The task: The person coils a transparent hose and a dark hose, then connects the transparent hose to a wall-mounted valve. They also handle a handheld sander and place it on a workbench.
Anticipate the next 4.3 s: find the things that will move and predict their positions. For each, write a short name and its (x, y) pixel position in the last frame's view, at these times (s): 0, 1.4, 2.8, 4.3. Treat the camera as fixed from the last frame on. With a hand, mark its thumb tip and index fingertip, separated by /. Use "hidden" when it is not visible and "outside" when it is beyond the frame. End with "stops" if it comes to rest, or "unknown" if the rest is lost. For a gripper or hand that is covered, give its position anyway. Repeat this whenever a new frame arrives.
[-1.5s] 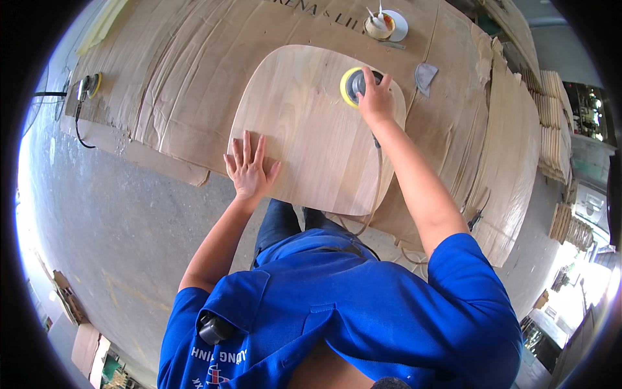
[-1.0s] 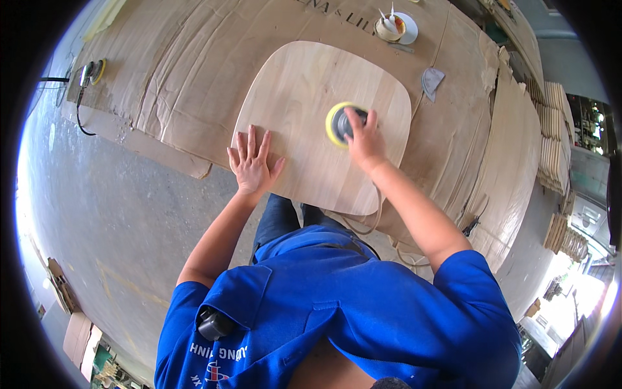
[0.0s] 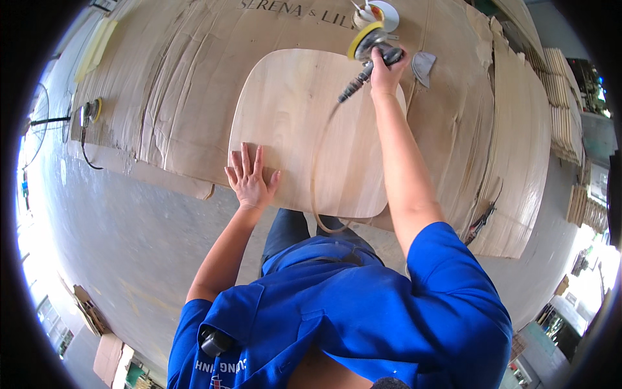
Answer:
orbital sander with yellow pad: (374, 45) (442, 171) (441, 174) (417, 157)
black air blow gun: (480, 222) (480, 222) (480, 222) (435, 297)
left hand: (276, 174)/(260, 148) (371, 149)/(377, 120) (267, 59)/(272, 31) (285, 235)/(293, 221)
right hand: (374, 49)/(397, 46) (437, 176)/(455, 158) (436, 180)/(457, 165) (413, 293)/(414, 288)

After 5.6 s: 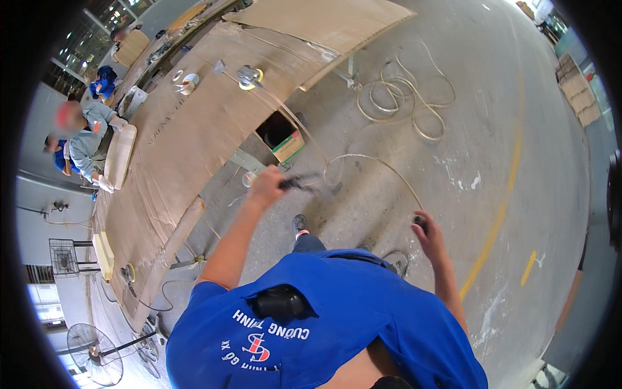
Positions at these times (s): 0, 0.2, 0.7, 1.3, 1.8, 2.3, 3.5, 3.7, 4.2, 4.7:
black air blow gun: (294, 182) (221, 131) (202, 137) stops
long transparent yellowish air hose: (400, 102) (383, 90) (353, 69) (376, 77) (371, 74) (345, 75) (412, 97) (417, 98) (481, 157) (422, 205)
left hand: (287, 190)/(284, 183) (222, 140)/(216, 142) (290, 127)/(288, 118) (288, 115)/(293, 108) (285, 141)/(278, 141) (282, 169)/(278, 159) (368, 163)/(369, 174) (374, 172)/(372, 182) (407, 184)/(413, 203) (412, 139)/(415, 133)
right hand: (411, 226)/(416, 215) (423, 212)/(426, 203) (422, 169)/(427, 163) (299, 128)/(319, 116) (293, 146)/(301, 132) (303, 155)/(299, 157) (377, 175)/(372, 182) (397, 163)/(396, 173) (531, 191)/(519, 203) (464, 217)/(465, 222)

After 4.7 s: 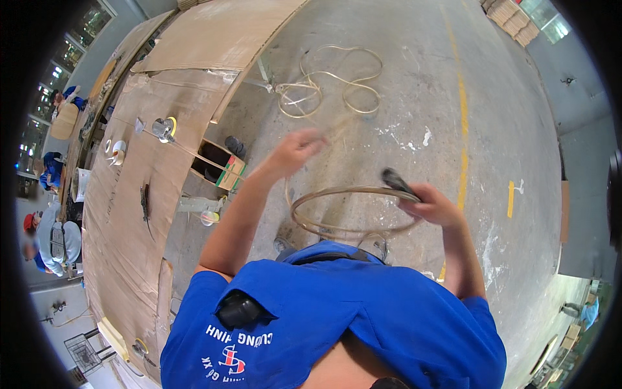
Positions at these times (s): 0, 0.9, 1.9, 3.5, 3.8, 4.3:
long transparent yellowish air hose: (352, 209) (400, 12) (336, 146) (259, 128) (478, 15) (375, 97)
left hand: (321, 144)/(324, 134) (329, 161)/(322, 163) (325, 93)/(320, 113) (199, 57)/(289, 46) (285, 182)/(282, 184) (270, 91)/(280, 94)

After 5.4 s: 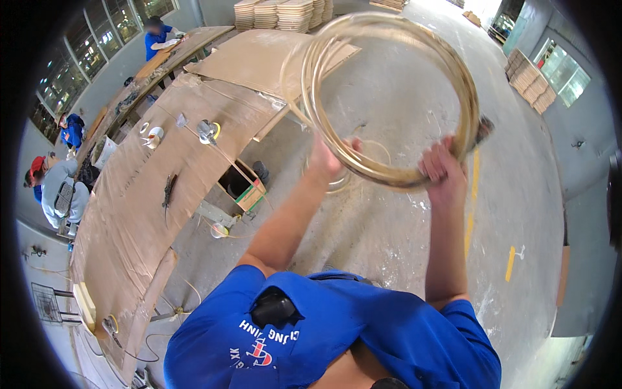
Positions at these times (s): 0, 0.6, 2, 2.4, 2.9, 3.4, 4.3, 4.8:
long transparent yellowish air hose: (389, 102) (364, 181) (509, 194) (408, 209) (388, 177) (476, 77) (347, 188) (389, 107)
left hand: (321, 129)/(344, 135) (342, 126)/(350, 114) (316, 133)/(319, 135) (418, 117)/(425, 119) (396, 144)/(410, 145) (328, 207)/(322, 208) (349, 140)/(355, 141) (376, 230)/(388, 209)
right hand: (440, 152)/(446, 150) (420, 188)/(421, 176) (538, 228)/(534, 237) (452, 216)/(455, 213) (448, 165)/(450, 144) (539, 98)/(538, 106) (363, 193)/(372, 180) (437, 143)/(444, 137)

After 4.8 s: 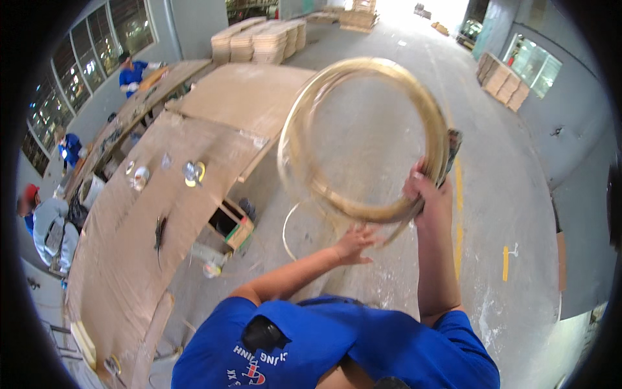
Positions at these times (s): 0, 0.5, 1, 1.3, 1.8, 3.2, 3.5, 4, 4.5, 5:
long transparent yellowish air hose: (367, 141) (410, 217) (339, 212) (341, 207) (382, 142) (361, 194) (395, 162) (412, 193) (392, 179) (356, 178)
left hand: (366, 258)/(376, 237) (308, 201)/(306, 208) (354, 213)/(358, 199) (355, 219)/(365, 197) (357, 281)/(365, 269) (365, 195)/(356, 206) (315, 209)/(337, 221) (285, 188)/(288, 189) (309, 209)/(320, 214) (348, 201)/(361, 209)
right hand: (415, 177)/(422, 170) (430, 235)/(438, 229) (352, 240)/(366, 216) (356, 228)/(367, 206) (431, 174)/(435, 161) (387, 194)/(390, 187) (431, 183)/(434, 172) (447, 227)/(448, 211) (450, 223)/(446, 205) (415, 210)/(409, 186)

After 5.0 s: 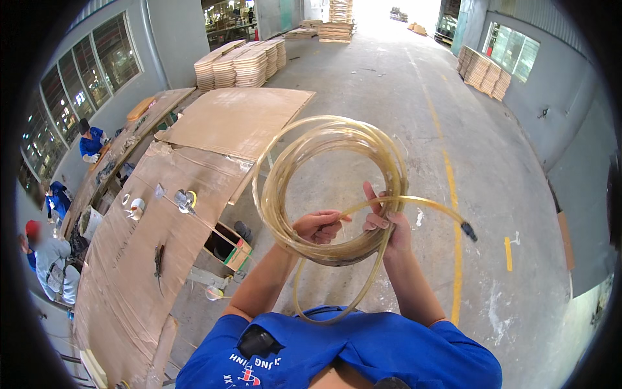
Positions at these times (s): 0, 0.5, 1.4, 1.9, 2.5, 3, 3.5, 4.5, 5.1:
long transparent yellowish air hose: (332, 191) (325, 183) (309, 226) (309, 247) (305, 250) (303, 240) (288, 243) (309, 274) (322, 271)
left hand: (329, 214)/(343, 220) (341, 207)/(345, 193) (237, 197)/(239, 208) (255, 215)/(238, 225) (270, 233)/(262, 238) (314, 232)/(318, 222) (325, 254)/(328, 246) (285, 256)/(283, 235) (293, 262)/(294, 253)
right hand: (391, 214)/(384, 191) (379, 202)/(371, 182) (381, 243)/(355, 212) (395, 269)/(367, 249) (366, 262)/(347, 235) (341, 234)/(326, 224) (335, 232)/(320, 226) (325, 269)/(311, 256) (333, 262)/(318, 257)

